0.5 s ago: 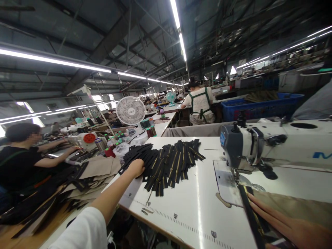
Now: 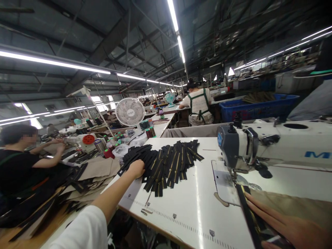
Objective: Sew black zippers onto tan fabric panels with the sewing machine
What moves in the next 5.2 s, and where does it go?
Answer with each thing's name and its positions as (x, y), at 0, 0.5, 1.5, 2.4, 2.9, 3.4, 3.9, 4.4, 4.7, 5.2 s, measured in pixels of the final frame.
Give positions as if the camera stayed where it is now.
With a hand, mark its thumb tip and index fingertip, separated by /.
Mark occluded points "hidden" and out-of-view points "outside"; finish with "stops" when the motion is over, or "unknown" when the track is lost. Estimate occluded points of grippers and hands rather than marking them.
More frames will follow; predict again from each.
tan fabric panel: hidden (298, 218) (303, 221) (312, 224) (319, 220) (317, 217) (322, 219) (319, 223) (320, 219) (301, 201)
black zipper with gold teeth: hidden (253, 218) (255, 222) (255, 218) (255, 214) (257, 213) (253, 208) (250, 204) (254, 211) (250, 201)
black rectangular zipper frame strip: hidden (137, 169) (156, 156) (228, 231) (255, 214) (260, 213) (253, 206) (250, 203) (256, 211) (253, 202)
metal thread snips: hidden (273, 239) (273, 237) (272, 233) (280, 234) (278, 233) (275, 227) (275, 230) (274, 232) (268, 217)

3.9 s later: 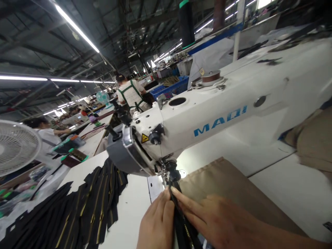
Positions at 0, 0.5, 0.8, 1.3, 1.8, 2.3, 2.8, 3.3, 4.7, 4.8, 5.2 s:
tan fabric panel: (226, 192) (225, 192) (225, 197) (211, 185) (212, 185) (212, 187) (204, 173) (208, 193) (202, 182) (201, 177) (200, 173)
black zipper with gold teeth: (185, 226) (182, 217) (187, 232) (181, 215) (182, 217) (184, 218) (179, 205) (175, 202) (173, 196) (172, 193) (171, 186)
black rectangular zipper frame strip: (184, 223) (182, 215) (188, 230) (183, 214) (185, 216) (186, 217) (182, 205) (177, 201) (176, 194) (175, 191) (175, 185)
metal thread snips: (206, 243) (207, 246) (207, 248) (198, 228) (200, 227) (198, 225) (191, 203) outside outside outside (199, 234)
left hand: (170, 210)/(177, 199) (168, 214)/(177, 200) (172, 215)/(179, 202) (170, 200)/(177, 194) (170, 201)/(176, 193) (173, 203)/(176, 196) (170, 203)/(175, 196) (170, 211)/(176, 205) (168, 204)/(176, 200) (167, 200)/(174, 197) (166, 206)/(175, 195)
right hand: (194, 235)/(172, 207) (189, 225)/(176, 205) outside/(176, 219) (195, 245)/(170, 210) (196, 243)/(173, 208) (194, 238)/(174, 203) (186, 212)/(168, 191) (213, 248)/(181, 222) (201, 239)/(180, 218) (199, 232)/(178, 213) (199, 224)/(185, 219)

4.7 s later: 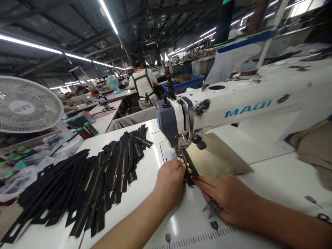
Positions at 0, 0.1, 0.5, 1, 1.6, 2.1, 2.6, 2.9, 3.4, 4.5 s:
tan fabric panel: (215, 158) (215, 155) (213, 153) (211, 146) (215, 144) (214, 148) (214, 154) (214, 153) (214, 155) (211, 146)
black zipper with gold teeth: (187, 167) (187, 165) (185, 161) (185, 161) (189, 164) (187, 161) (185, 160) (185, 160) (186, 162) (182, 154)
black rectangular zipper frame strip: (190, 165) (189, 163) (188, 160) (188, 161) (192, 163) (190, 161) (188, 160) (188, 159) (189, 161) (185, 154)
metal thread snips: (212, 208) (211, 204) (205, 195) hidden hidden (212, 160) (208, 193) (204, 192) (208, 195) (199, 179)
left hand: (183, 172)/(189, 170) (182, 169)/(187, 168) (180, 174)/(188, 167) (182, 172)/(189, 166) (184, 170)/(190, 163) (184, 169)/(189, 164) (183, 169)/(189, 166) (184, 170)/(189, 167) (189, 175)/(191, 174) (183, 167)/(186, 163)
right hand: (210, 195)/(191, 182) (208, 191)/(190, 179) (206, 188)/(195, 185) (194, 167)/(193, 158) (189, 154)/(189, 157) (197, 160)/(201, 161) (204, 181)/(194, 173) (201, 184)/(188, 174) (204, 186)/(192, 181) (196, 172)/(185, 170)

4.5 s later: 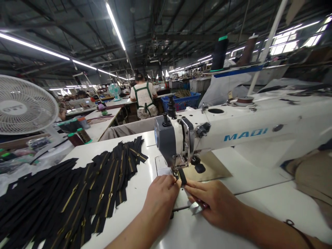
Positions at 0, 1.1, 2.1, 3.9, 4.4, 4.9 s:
tan fabric panel: (209, 168) (207, 165) (206, 161) hidden (221, 216) outside
black zipper with gold teeth: (179, 174) (177, 174) (175, 172) hidden (202, 175) (209, 196)
black rectangular zipper frame strip: (182, 174) (179, 174) (177, 171) hidden (203, 178) (210, 201)
metal thread snips: (197, 207) (187, 194) (184, 189) hidden hidden hidden
left hand: (180, 190)/(182, 184) (174, 189)/(180, 186) (172, 189)/(180, 180) unknown
right hand: (193, 197)/(182, 193) (188, 185)/(176, 180) (191, 188)/(174, 177) unknown

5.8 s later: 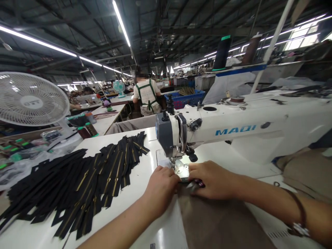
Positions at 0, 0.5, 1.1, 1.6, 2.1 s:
tan fabric panel: (220, 220) (213, 208) (213, 213) (202, 150) (194, 161)
black zipper with gold teeth: (186, 181) (184, 171) (183, 173) (205, 156) (199, 173)
black rectangular zipper frame strip: (185, 183) (184, 173) (183, 175) (206, 157) (199, 175)
metal thread snips: (194, 185) (184, 170) (185, 174) (192, 171) (189, 186)
left hand: (177, 182)/(181, 183) (178, 176)/(178, 174) (173, 176)/(176, 172) unknown
right hand: (195, 185)/(190, 184) (188, 176)/(194, 175) (189, 175)/(190, 179) (195, 164)/(192, 166) (189, 174)/(189, 179)

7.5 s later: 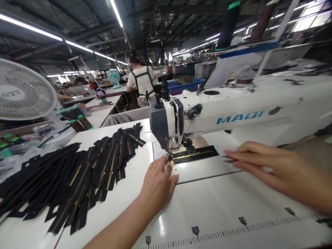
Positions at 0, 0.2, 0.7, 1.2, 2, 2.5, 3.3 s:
tan fabric panel: (192, 144) (196, 142) (196, 144) (196, 140) (195, 140) (195, 142) (204, 141)
black zipper with gold teeth: (193, 154) (182, 156) (183, 156) (182, 157) (184, 153) (182, 155) (192, 163)
black rectangular zipper frame strip: (193, 158) (181, 159) (182, 159) (181, 160) (182, 156) (181, 158) (193, 166)
metal thread snips: (231, 160) hidden hidden hidden hidden hidden (195, 157)
left hand: (176, 175)/(175, 164) (175, 175)/(175, 164) (175, 175)/(176, 164) (173, 173)/(176, 163) (174, 171)/(176, 164) (174, 172)/(175, 163) (169, 171)/(174, 165)
right hand: (223, 162)/(212, 156) (186, 158)/(188, 161) (177, 155)/(180, 158) unknown

